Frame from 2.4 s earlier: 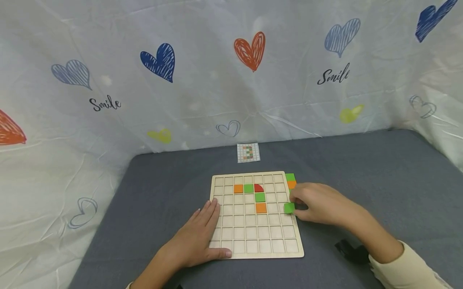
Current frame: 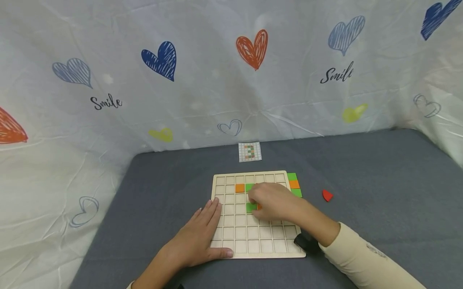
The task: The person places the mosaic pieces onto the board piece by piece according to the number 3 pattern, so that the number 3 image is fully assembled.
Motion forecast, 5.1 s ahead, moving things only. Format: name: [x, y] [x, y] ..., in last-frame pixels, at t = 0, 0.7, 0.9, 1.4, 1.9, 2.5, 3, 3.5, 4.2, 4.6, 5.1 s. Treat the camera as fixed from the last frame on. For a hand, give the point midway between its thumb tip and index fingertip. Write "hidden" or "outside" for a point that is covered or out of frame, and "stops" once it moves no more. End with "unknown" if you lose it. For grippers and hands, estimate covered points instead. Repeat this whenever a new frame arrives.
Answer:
green square tile: [292, 177] [292, 177] [292, 177] [292, 177] [293, 177] [298, 176] [309, 186] [310, 196] [306, 219] [306, 218] [294, 217]
right hand: [257, 210] [286, 192] [290, 183] [294, 178] [295, 179] [300, 178] [310, 188] [313, 200] [313, 220] [314, 219] [303, 218]

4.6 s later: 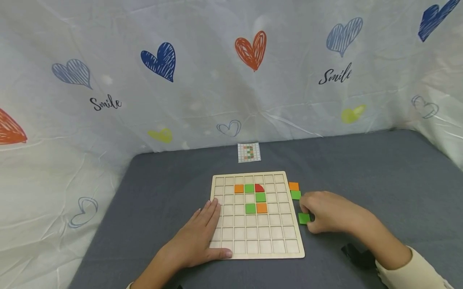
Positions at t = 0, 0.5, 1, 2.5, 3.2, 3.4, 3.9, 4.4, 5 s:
green square tile: [305, 218] [293, 217] [275, 218] [262, 219] stops
red quarter-circle tile: [326, 198] [326, 198] [326, 198] [326, 198] [330, 205] [331, 207] [333, 210] [327, 207] [327, 207]
right hand: [312, 220] [302, 218] [283, 217] [270, 220] [306, 210] [318, 210] [334, 213] [326, 211] [331, 212]

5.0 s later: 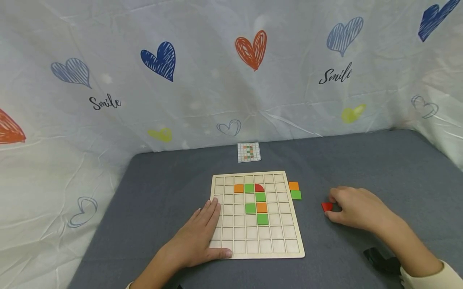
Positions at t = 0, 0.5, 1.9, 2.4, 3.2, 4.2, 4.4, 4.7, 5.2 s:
red quarter-circle tile: [328, 206] [327, 206] [311, 219] [297, 228] [269, 232] [263, 230] [262, 230] [261, 231] hidden
right hand: [331, 211] [327, 212] [313, 224] [300, 232] [271, 234] [262, 235] [262, 235] [260, 233] [260, 239]

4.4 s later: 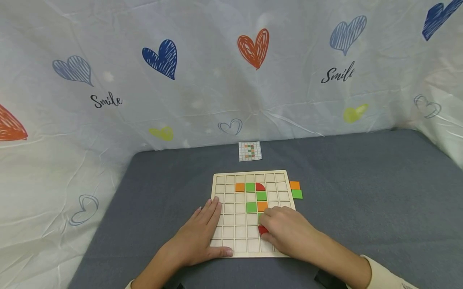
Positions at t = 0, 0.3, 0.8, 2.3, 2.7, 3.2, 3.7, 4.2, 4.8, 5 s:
green square tile: [297, 194] [297, 194] [297, 194] [300, 196] [299, 198] [290, 203] [272, 212] [247, 226] [250, 228] [252, 229]
right hand: [263, 234] [261, 233] [261, 238] [303, 201] [304, 201] [297, 208] [276, 215] [252, 228] [256, 230] [257, 231]

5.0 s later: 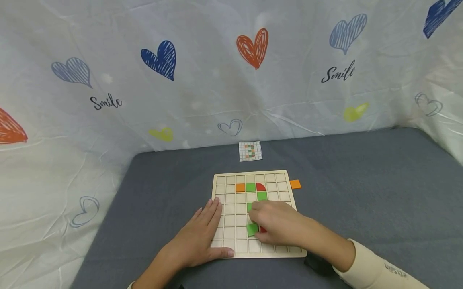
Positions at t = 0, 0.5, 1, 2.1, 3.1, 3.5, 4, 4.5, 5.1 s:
orange square tile: [295, 184] [295, 184] [295, 184] [295, 184] [284, 196] [269, 214] [244, 235] stops
right hand: [258, 231] [259, 234] [261, 235] [296, 187] [284, 200] [274, 217] [249, 235] [243, 234] unknown

